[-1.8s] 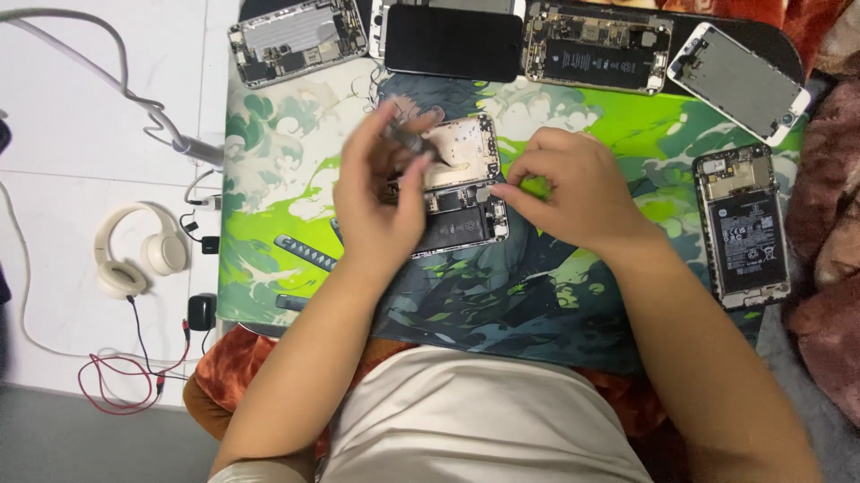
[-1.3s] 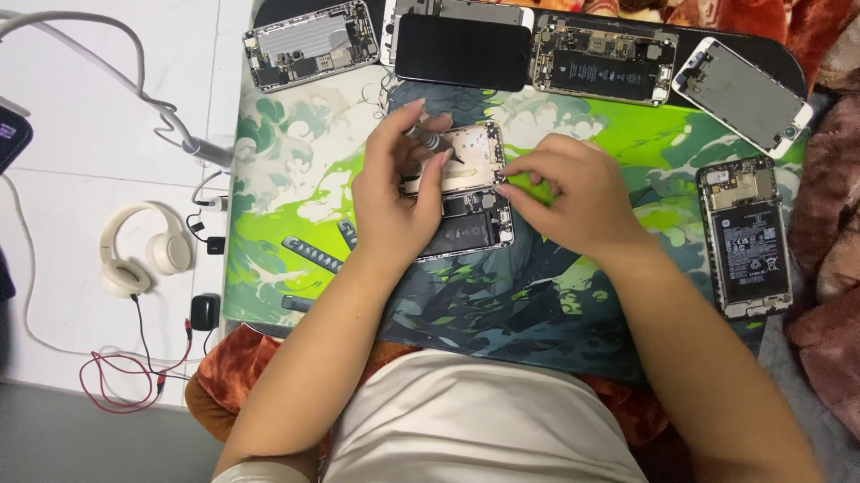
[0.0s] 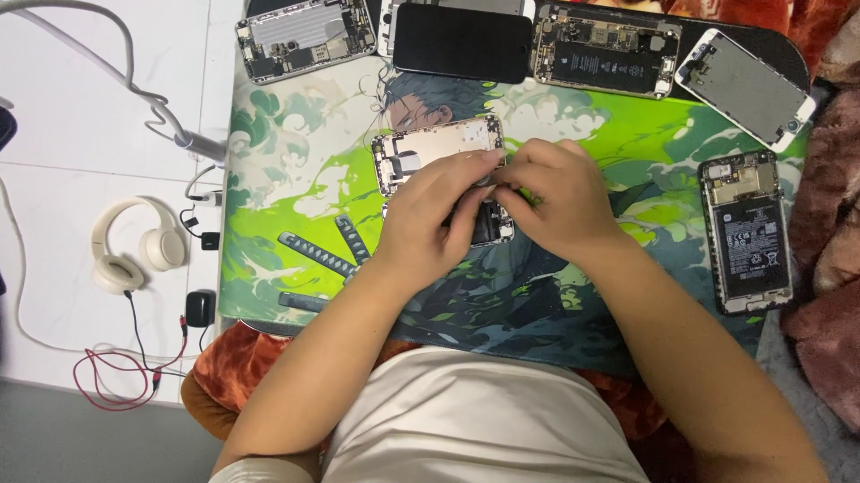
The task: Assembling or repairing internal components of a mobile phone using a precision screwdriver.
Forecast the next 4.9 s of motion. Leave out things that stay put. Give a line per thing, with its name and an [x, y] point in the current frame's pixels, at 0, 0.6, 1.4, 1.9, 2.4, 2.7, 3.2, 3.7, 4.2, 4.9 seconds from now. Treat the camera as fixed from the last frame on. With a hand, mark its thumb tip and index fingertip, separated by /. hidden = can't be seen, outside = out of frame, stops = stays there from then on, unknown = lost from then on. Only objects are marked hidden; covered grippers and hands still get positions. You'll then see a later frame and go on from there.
silver precision screwdriver: [481, 180] [442, 150] [493, 188] [506, 199] hidden hidden hidden hidden hidden hidden
left hand: [489, 186]/[498, 154] [459, 169]/[416, 116] [506, 204]/[498, 158] [518, 213]/[524, 178] [521, 219]/[547, 224] [533, 213]/[532, 212] [540, 215]/[541, 213] [536, 217]/[540, 218] [542, 229]/[542, 230] [518, 220]/[539, 231]
right hand: [496, 182]/[492, 179] [517, 165]/[511, 170] [506, 175]/[516, 172] [512, 173]/[515, 170] [504, 173]/[519, 176] [513, 182]/[517, 180] [512, 173]/[513, 171] [511, 174]/[513, 172] [517, 181]/[517, 176] [508, 175]/[518, 176]

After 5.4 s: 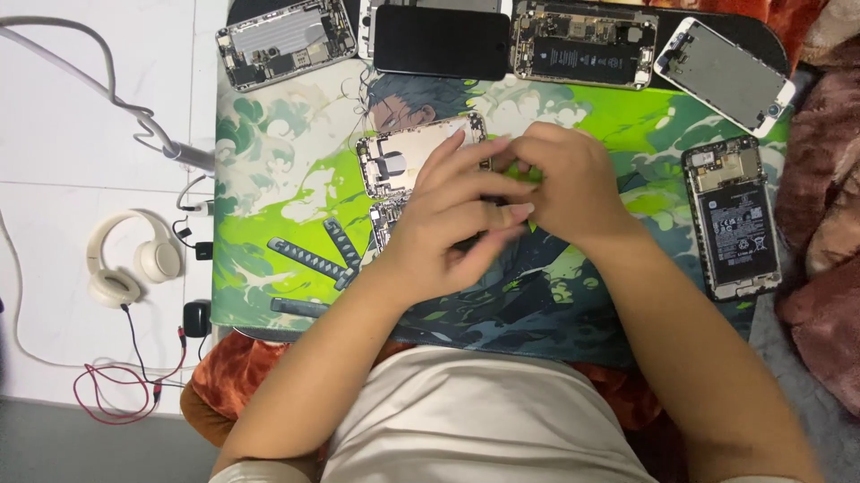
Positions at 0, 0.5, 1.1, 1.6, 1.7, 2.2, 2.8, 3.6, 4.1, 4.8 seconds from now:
silver precision screwdriver: hidden hidden [422, 124] [427, 128] [434, 130] [445, 139] [454, 147] [447, 145] stops
left hand: [519, 228]/[519, 223] [519, 225]/[537, 191] [426, 136]/[402, 89] [442, 143]/[404, 91] [447, 146]/[406, 92] [457, 157]/[425, 99] [465, 168]/[448, 114] [462, 166]/[439, 112] [455, 164]/[421, 114] [457, 163]/[422, 114]
right hand: [499, 177]/[518, 181] [505, 175]/[503, 171] [496, 164]/[499, 167] [481, 170]/[486, 159] [482, 167]/[481, 158] stops

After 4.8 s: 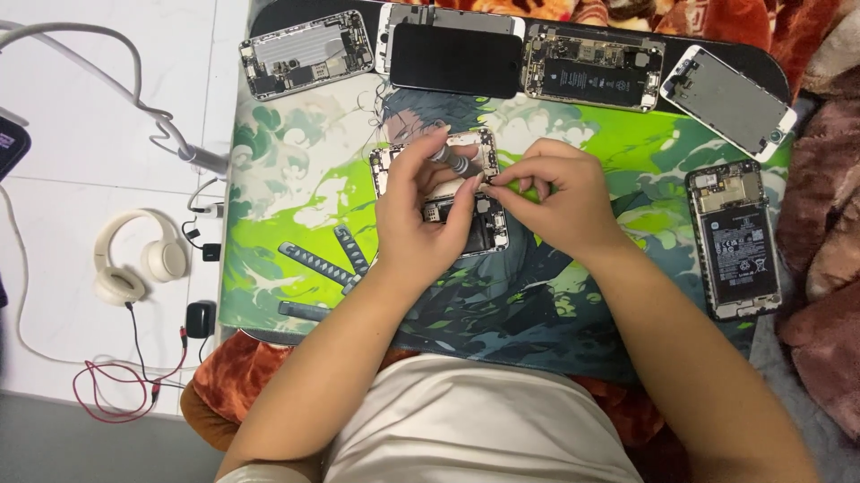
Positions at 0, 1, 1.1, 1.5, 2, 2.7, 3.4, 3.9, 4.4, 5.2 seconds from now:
silver precision screwdriver: [456, 162] [454, 163] [454, 163] [454, 164] [457, 172] [482, 186] [473, 178] [467, 172] [314, 173] [315, 168]
left hand: [470, 178]/[439, 132] [467, 177]/[435, 129] [466, 177]/[433, 130] [467, 180]/[435, 135] [471, 188]/[442, 142] [490, 201]/[485, 157] [535, 223]/[534, 221] [475, 184]/[449, 137] [255, 134]/[312, 179] [276, 124]/[322, 195]

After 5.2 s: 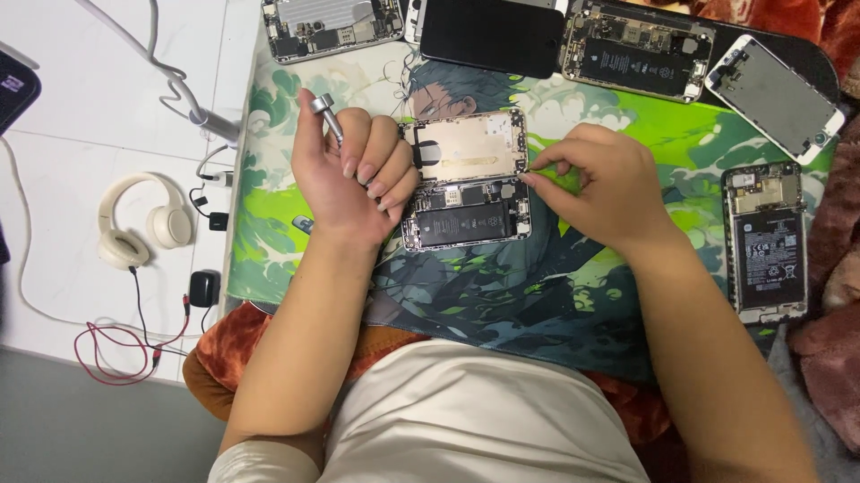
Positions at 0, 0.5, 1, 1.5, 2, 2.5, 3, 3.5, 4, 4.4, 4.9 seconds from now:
silver precision screwdriver: [340, 140] [341, 141] [340, 142] [344, 140] [358, 142] [373, 156] [384, 166] [379, 167] [385, 169] [389, 165] [471, 195]
left hand: [302, 89]/[345, 170] [298, 89]/[345, 172] [295, 90]/[345, 173] [305, 87]/[348, 171] [323, 89]/[360, 176] [331, 97]/[381, 152] [340, 102]/[390, 165] [405, 203]/[388, 186] [421, 195]/[416, 184] [428, 172]/[442, 170] [456, 171]/[484, 147]
right hand: [532, 166]/[534, 165] [532, 167]/[534, 165] [531, 167]/[533, 165] [531, 165]/[535, 164] [525, 174]/[533, 172] [525, 176]/[532, 173] [525, 176]/[533, 174] [533, 170]/[536, 167] [532, 169]/[534, 167] [532, 168]/[534, 166] [550, 159]/[553, 133]

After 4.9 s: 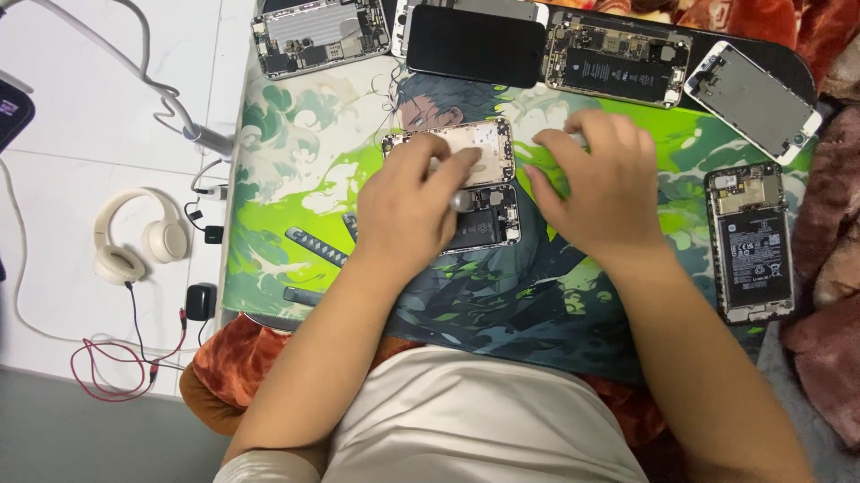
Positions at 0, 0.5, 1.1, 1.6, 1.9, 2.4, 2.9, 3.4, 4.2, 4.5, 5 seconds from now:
silver precision screwdriver: [461, 201] [444, 197] [372, 172] [326, 157] hidden hidden hidden hidden [386, 172] [427, 181] [429, 185]
left hand: [446, 178]/[472, 154] [440, 173]/[473, 158] [381, 130]/[410, 127] [343, 152]/[327, 116] [360, 182]/[347, 131] [352, 168]/[332, 125] [361, 176]/[355, 131] [354, 178]/[354, 132] [403, 189]/[370, 145] [436, 194]/[423, 152] [441, 198]/[436, 158]
right hand: [538, 164]/[541, 138] [546, 167]/[546, 139] [553, 185]/[551, 145] [549, 182]/[551, 145] [546, 177]/[550, 147] [547, 178]/[555, 144] [510, 330]/[492, 309] outside [502, 253]/[496, 164] [488, 251]/[483, 173] [488, 252]/[491, 182]

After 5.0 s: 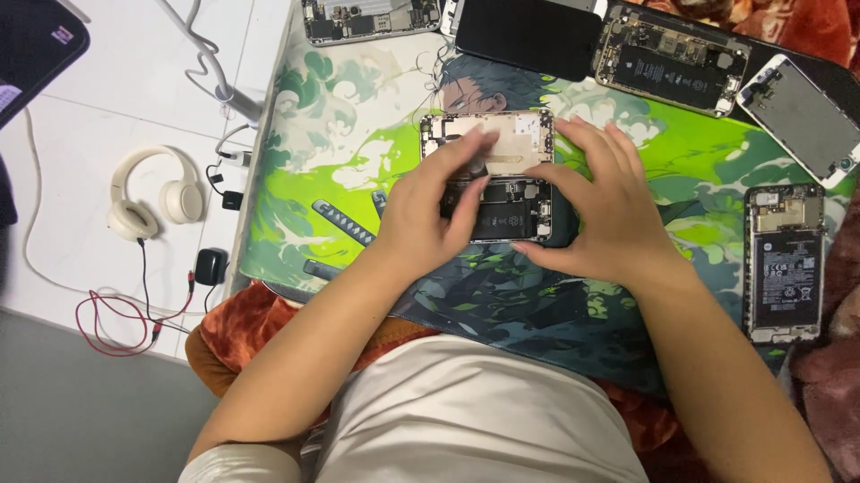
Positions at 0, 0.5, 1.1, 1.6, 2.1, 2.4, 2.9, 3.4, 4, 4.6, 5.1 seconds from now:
silver precision screwdriver: [469, 169] hidden hidden hidden [475, 176] [470, 176] [509, 183] [510, 182] [510, 184] [509, 187] [481, 170]
left hand: [478, 184]/[481, 141] [461, 205]/[514, 182] [467, 222]/[514, 198] [469, 222]/[516, 201] [483, 198]/[475, 149] [479, 195]/[458, 149] [510, 199]/[516, 155] [513, 199]/[517, 156] [500, 229]/[543, 205] [507, 204]/[512, 174] [487, 188]/[457, 142]
right hand: [516, 245]/[528, 173] [517, 243]/[531, 176] [526, 262]/[529, 194] [524, 267]/[531, 201] [507, 230]/[516, 196] [516, 202]/[521, 198] [548, 187]/[556, 188] [550, 188]/[554, 190] [550, 187]/[555, 191] [538, 200]/[544, 195] [541, 191]/[543, 193]

